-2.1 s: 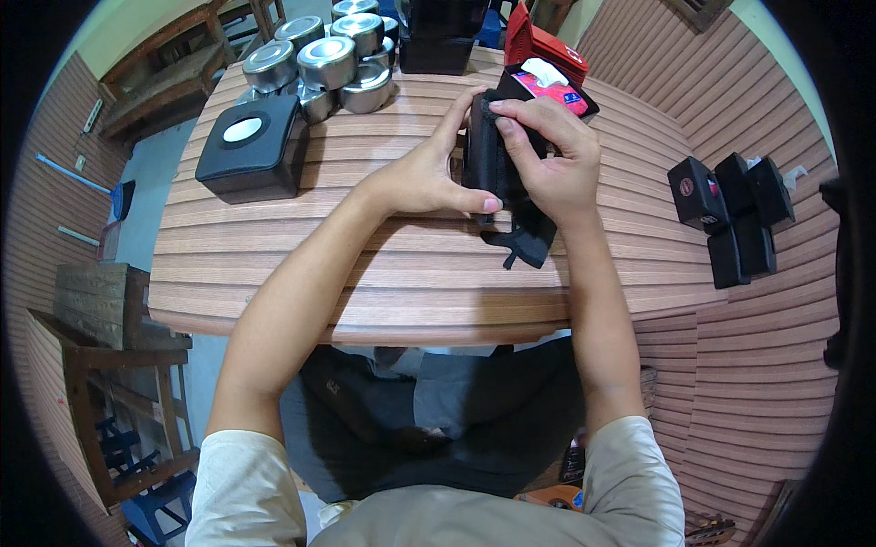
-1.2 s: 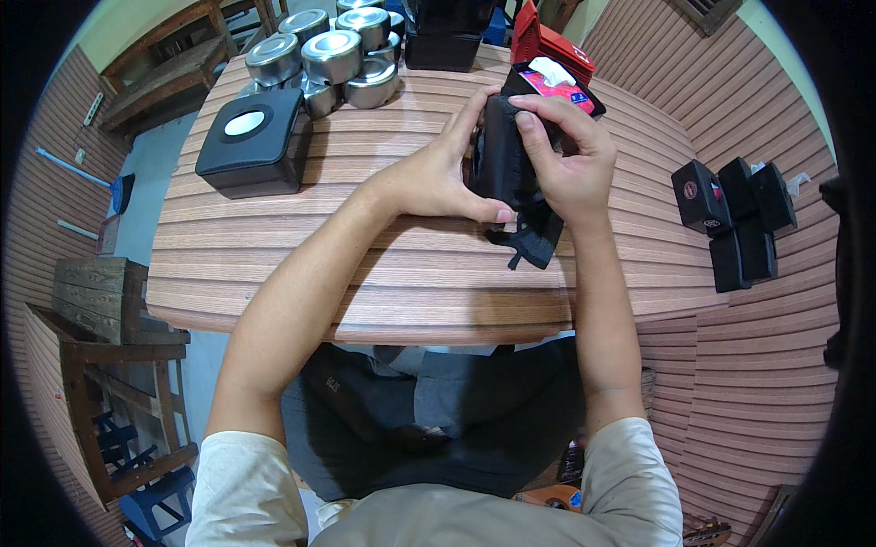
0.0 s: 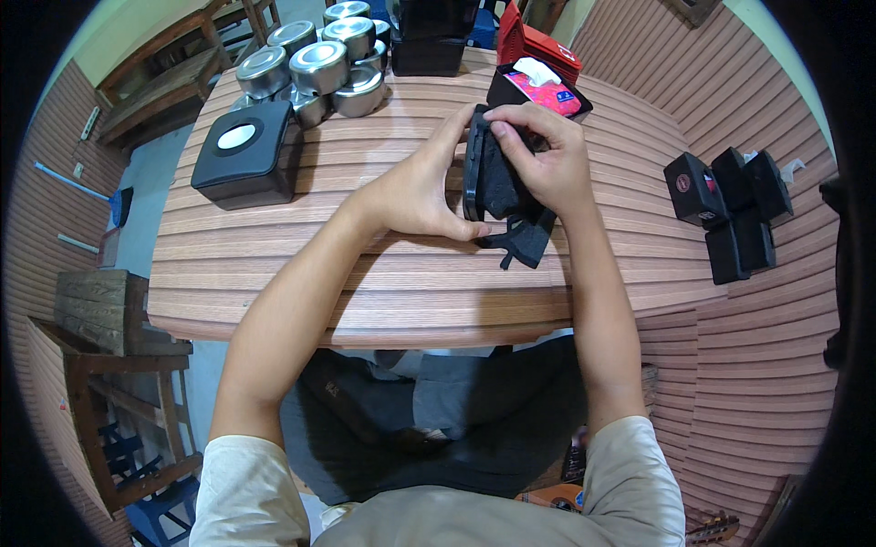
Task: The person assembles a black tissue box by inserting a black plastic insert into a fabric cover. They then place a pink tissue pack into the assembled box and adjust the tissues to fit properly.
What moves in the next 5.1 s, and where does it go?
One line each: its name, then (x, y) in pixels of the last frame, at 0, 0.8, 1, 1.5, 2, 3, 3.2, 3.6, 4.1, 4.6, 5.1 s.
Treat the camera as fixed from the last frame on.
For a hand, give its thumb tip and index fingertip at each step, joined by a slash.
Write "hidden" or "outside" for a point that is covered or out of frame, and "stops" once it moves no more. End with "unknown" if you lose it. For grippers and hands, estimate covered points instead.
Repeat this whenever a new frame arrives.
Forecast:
black tissue box lid with oval hole: (474, 161) (474, 162) (468, 155) (474, 155) (472, 123) (462, 139) (455, 137) (457, 137) (474, 128) (466, 138) (472, 152)
dark gray cloth: (513, 200) (512, 198) (508, 196) (519, 198) (510, 242) (508, 186) (498, 186) (500, 180) (541, 188) (509, 184) (519, 200)
left hand: (485, 236)/(479, 104) (483, 240)/(481, 106) (481, 230)/(472, 98) (486, 225)/(486, 95) (461, 176)/(478, 97) (436, 167)/(478, 103) (431, 166)/(469, 102) (431, 167)/(478, 106) (449, 165)/(479, 105) (435, 165)/(480, 113) (482, 213)/(491, 113)
right hand: (495, 128)/(489, 118) (493, 118)/(488, 105) (489, 121)/(484, 110) (498, 123)/(498, 105) (450, 172)/(439, 156) (513, 112)/(507, 97) (488, 128)/(478, 108) (502, 112)/(504, 105) (442, 166)/(437, 153) (514, 113)/(513, 108) (515, 122)/(525, 106)

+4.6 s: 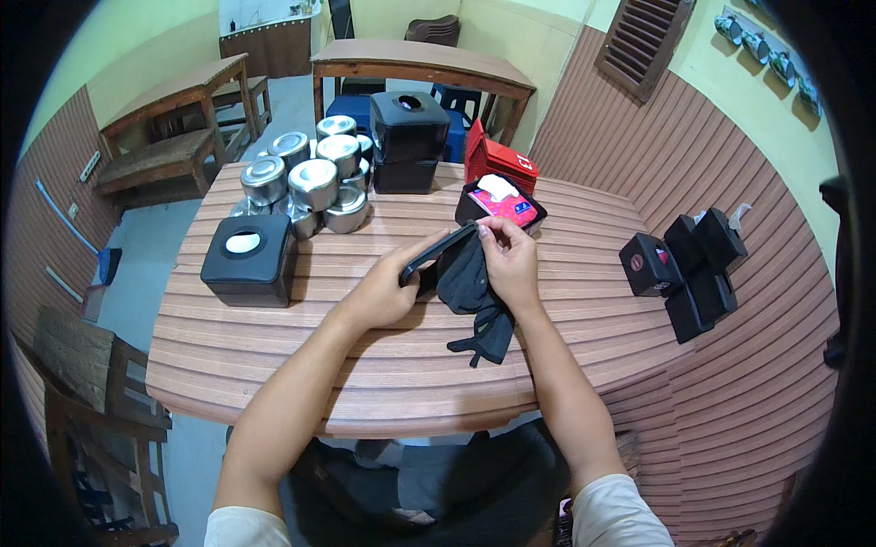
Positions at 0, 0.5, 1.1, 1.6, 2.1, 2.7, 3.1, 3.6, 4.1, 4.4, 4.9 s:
black tissue box lid with oval hole: (437, 254) (441, 269) (420, 260) (432, 245) (419, 251) (413, 252) (402, 244) (391, 238) (384, 244) (389, 251) (396, 251)
dark gray cloth: (475, 291) (482, 307) (480, 342) (509, 306) (511, 306) (462, 292) (457, 297) (460, 295) (452, 300) (456, 303) (492, 305)
left hand: (410, 279)/(448, 232) (451, 320)/(457, 234) (408, 274)/(434, 254) (408, 273)/(431, 254) (402, 267)/(428, 248) (392, 270)/(419, 245) (379, 260)/(396, 230) (364, 231)/(392, 214) (316, 216)/(403, 209) (324, 233)/(407, 221) (347, 217)/(418, 229)
right hand: (478, 229)/(476, 223) (477, 240)/(484, 226) (445, 262)/(444, 247) (427, 272)/(423, 257) (432, 267)/(428, 252) (458, 243)/(465, 230) (448, 254)/(454, 243) (449, 243)/(452, 230) (442, 254)/(442, 241) (447, 250)/(447, 234) (450, 247)/(441, 239)

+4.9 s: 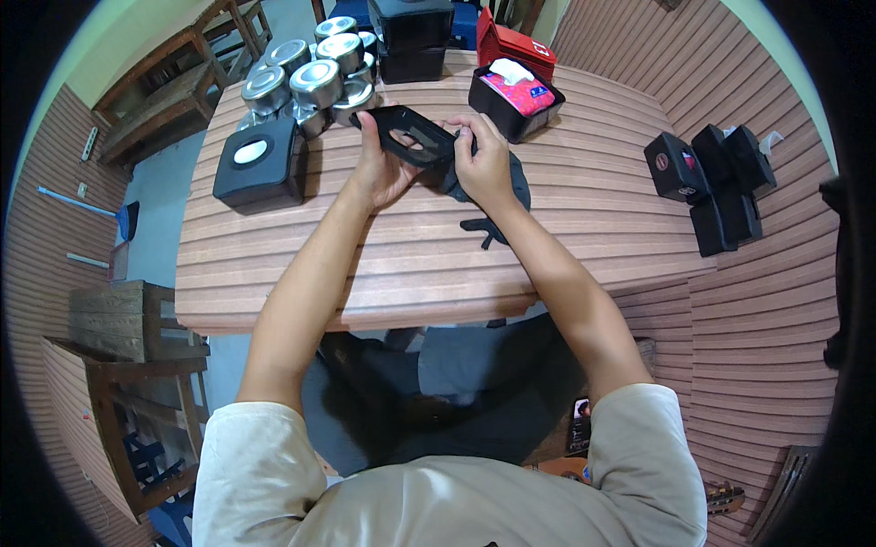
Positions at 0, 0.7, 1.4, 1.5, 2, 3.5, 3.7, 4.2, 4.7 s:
black tissue box lid with oval hole: (407, 138) (414, 131) (416, 131) (418, 132) (419, 131) (388, 123) (419, 118) (442, 123) (445, 132)
dark gray cloth: (509, 189) (508, 179) (510, 179) (512, 178) (513, 181) (500, 165) (468, 170) (477, 168) (478, 169)
left hand: (352, 110)/(429, 116) (361, 101)/(406, 106) (395, 105)/(383, 98) (399, 106)/(384, 98) (396, 110)/(389, 102) (338, 97)/(420, 104) (371, 97)/(414, 108) (427, 137)/(418, 137) (427, 134)/(434, 112)
right hand: (462, 130)/(453, 123) (460, 122)/(455, 116) (457, 123)/(451, 118) (457, 125)/(451, 119) (459, 126)/(453, 120) (427, 141)/(420, 109) (440, 123)/(442, 96) (459, 101)/(460, 85) (462, 106)/(468, 84)

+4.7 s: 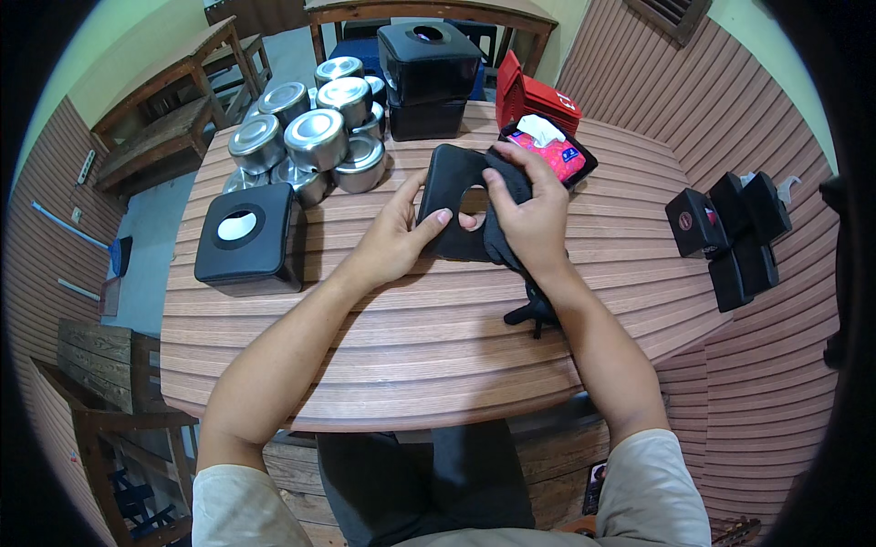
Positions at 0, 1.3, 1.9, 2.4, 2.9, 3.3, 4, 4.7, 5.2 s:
black tissue box lid with oval hole: (469, 205) (465, 193) (465, 201) (460, 199) (469, 195) (468, 194) (459, 199) (446, 208) (440, 198)
dark gray cloth: (508, 252) (506, 235) (499, 244) (548, 266) (503, 244) (506, 244) (501, 244) (511, 262) (542, 250)
left hand: (449, 209)/(455, 179) (444, 204)/(449, 166) (460, 220)/(462, 178) (461, 218)/(459, 171) (448, 206)/(452, 170) (445, 206)/(449, 170) (404, 168)/(438, 165) (391, 166)/(428, 172) (390, 168)/(423, 169)
right hand: (491, 174)/(497, 147) (503, 162)/(506, 149) (480, 181)/(481, 156) (467, 193)/(458, 158) (494, 169)/(486, 143) (504, 164)/(499, 141) (492, 174)/(486, 155) (477, 214)/(477, 199) (440, 265)/(431, 250)

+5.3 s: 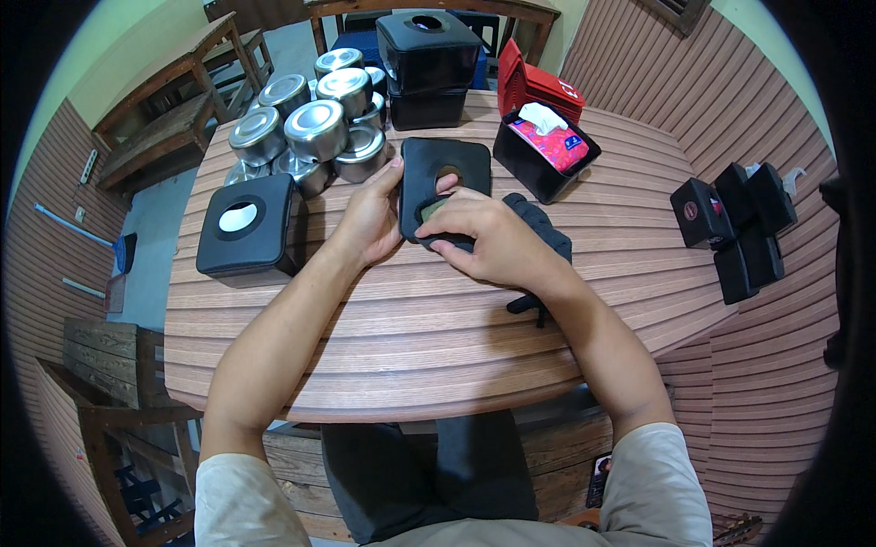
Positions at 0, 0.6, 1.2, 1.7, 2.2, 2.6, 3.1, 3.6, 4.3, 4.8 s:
black tissue box lid with oval hole: (446, 186) (455, 184) (452, 189) (448, 189) (450, 188) (460, 188) (460, 183) (434, 167) (448, 172) (436, 164)
dark gray cloth: (545, 235) (542, 236) (497, 265) (486, 258) (483, 255) (548, 238) (497, 237) (489, 246) (500, 236) (497, 242)
left hand: (396, 157)/(431, 157) (407, 163)/(439, 163) (408, 167)/(438, 163) (404, 162)/(436, 161) (413, 165)/(445, 161) (418, 172)/(449, 163) (437, 180)/(447, 155) (406, 163)/(417, 145) (416, 166)/(430, 147) (402, 159)/(417, 140)
right hand: (436, 247)/(423, 232) (434, 260)/(413, 259) (451, 233)/(423, 224) (449, 215)/(428, 195) (445, 205)/(430, 166) (433, 223)/(411, 170) (481, 171)/(487, 133) (464, 209)/(465, 190) (492, 173)/(493, 154) (482, 185)/(481, 166)

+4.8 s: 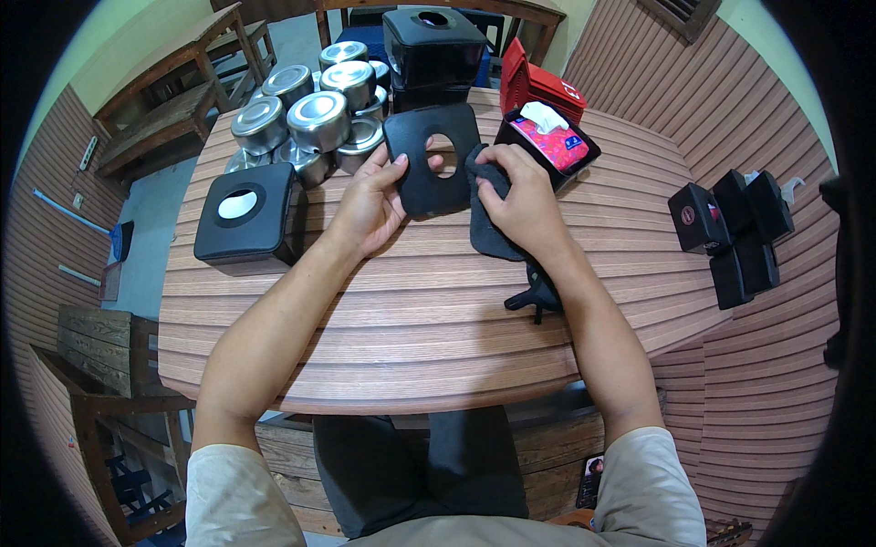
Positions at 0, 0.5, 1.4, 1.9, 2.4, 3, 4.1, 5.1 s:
black tissue box lid with oval hole: (437, 159) (463, 191) (468, 188) (471, 185) (465, 183) (467, 184) (459, 173) (461, 172)
dark gray cloth: (494, 238) (509, 234) (504, 237) (550, 240) (555, 245) (556, 245) (550, 233) (547, 229)
left hand: (403, 153)/(418, 135) (434, 175)/(451, 157) (445, 183)/(457, 155) (446, 181)/(456, 159) (444, 180)/(455, 155) (453, 182)/(460, 156) (409, 155)/(437, 154) (417, 152)/(449, 154)
right hand: (481, 181)/(481, 162) (498, 160)/(500, 143) (501, 161)/(491, 134) (457, 186)/(434, 146) (484, 170)/(475, 128) (480, 170)/(453, 128) (443, 211)/(410, 191) (443, 238)/(430, 228)

